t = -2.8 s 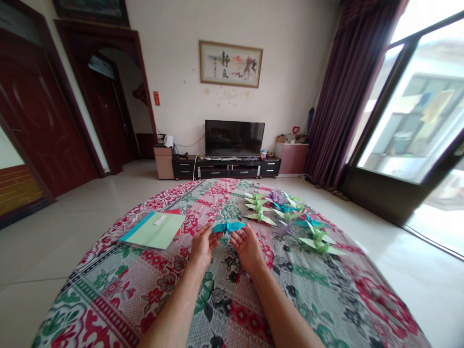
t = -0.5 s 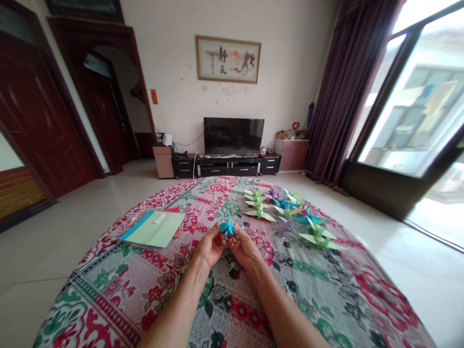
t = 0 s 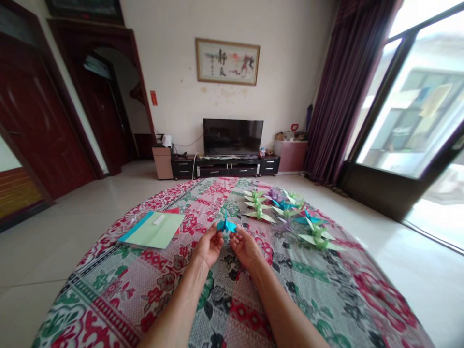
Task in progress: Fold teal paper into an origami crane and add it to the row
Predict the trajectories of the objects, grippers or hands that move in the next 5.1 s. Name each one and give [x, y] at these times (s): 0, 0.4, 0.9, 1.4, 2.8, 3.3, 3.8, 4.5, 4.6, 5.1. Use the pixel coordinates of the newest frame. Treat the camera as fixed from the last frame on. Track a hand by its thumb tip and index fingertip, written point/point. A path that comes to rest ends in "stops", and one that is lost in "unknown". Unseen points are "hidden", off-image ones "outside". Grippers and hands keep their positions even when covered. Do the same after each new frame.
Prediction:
teal origami crane: [226, 226] [227, 226] [228, 227] [223, 234] [229, 246] [221, 228] [224, 234] stops
left hand: [216, 225]/[217, 222] [216, 226]/[216, 222] [219, 226]/[216, 219] [218, 227]/[219, 218] [224, 231]/[225, 220] [210, 226]/[210, 222] [214, 228]/[216, 226] [216, 230]/[218, 227] [217, 231]/[219, 227] [222, 236]/[225, 230]
right hand: [236, 226]/[238, 228] [238, 226]/[242, 225] [239, 227]/[241, 224] [235, 227]/[231, 226] [228, 231]/[228, 235] [240, 227]/[241, 228] [230, 233]/[226, 226] [230, 235]/[226, 230] stops

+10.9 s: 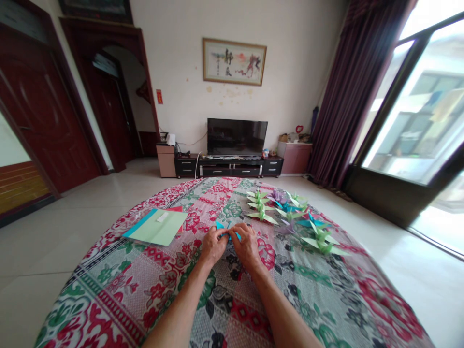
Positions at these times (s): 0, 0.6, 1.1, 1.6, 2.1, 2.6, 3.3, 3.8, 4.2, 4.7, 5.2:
teal origami crane: [228, 232] [230, 234] [229, 233] [231, 233] [229, 235] [231, 233] [238, 230] [240, 228] [242, 228] [262, 223] [268, 224]
left hand: [226, 235]/[230, 232] [226, 234]/[230, 231] [226, 234]/[229, 231] [225, 234]/[229, 229] [219, 236]/[225, 229] [221, 235]/[227, 229] [231, 230]/[234, 226] [233, 227]/[234, 223] [236, 227]/[235, 222] [252, 224]/[254, 220] [259, 222]/[260, 219]
right hand: [230, 231]/[228, 233] [236, 235]/[232, 229] [232, 234]/[229, 230] [240, 238]/[235, 228] [241, 233]/[241, 230] [242, 232]/[242, 223] [246, 229]/[251, 219] [249, 226]/[252, 220] [251, 226]/[254, 221] [271, 229]/[276, 219] [273, 232]/[270, 224]

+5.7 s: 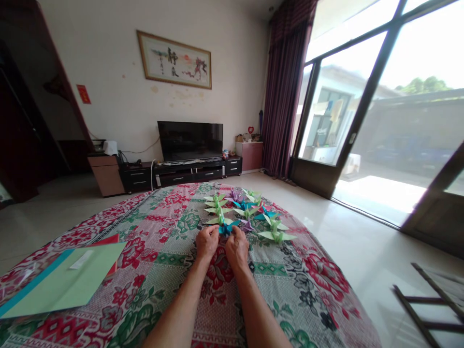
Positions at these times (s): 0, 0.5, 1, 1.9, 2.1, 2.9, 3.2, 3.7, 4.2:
stack of green and teal paper: [69, 277] [69, 277] [69, 277] [69, 277] [69, 277] [69, 277] [65, 275] [57, 278] [55, 275]
left hand: [216, 229]/[220, 226] [215, 229]/[218, 225] [216, 230]/[220, 226] [215, 231]/[219, 225] [212, 233]/[216, 229] [123, 267]/[131, 256] [105, 279]/[97, 269] [71, 280]/[82, 278] [54, 289]/[64, 279]

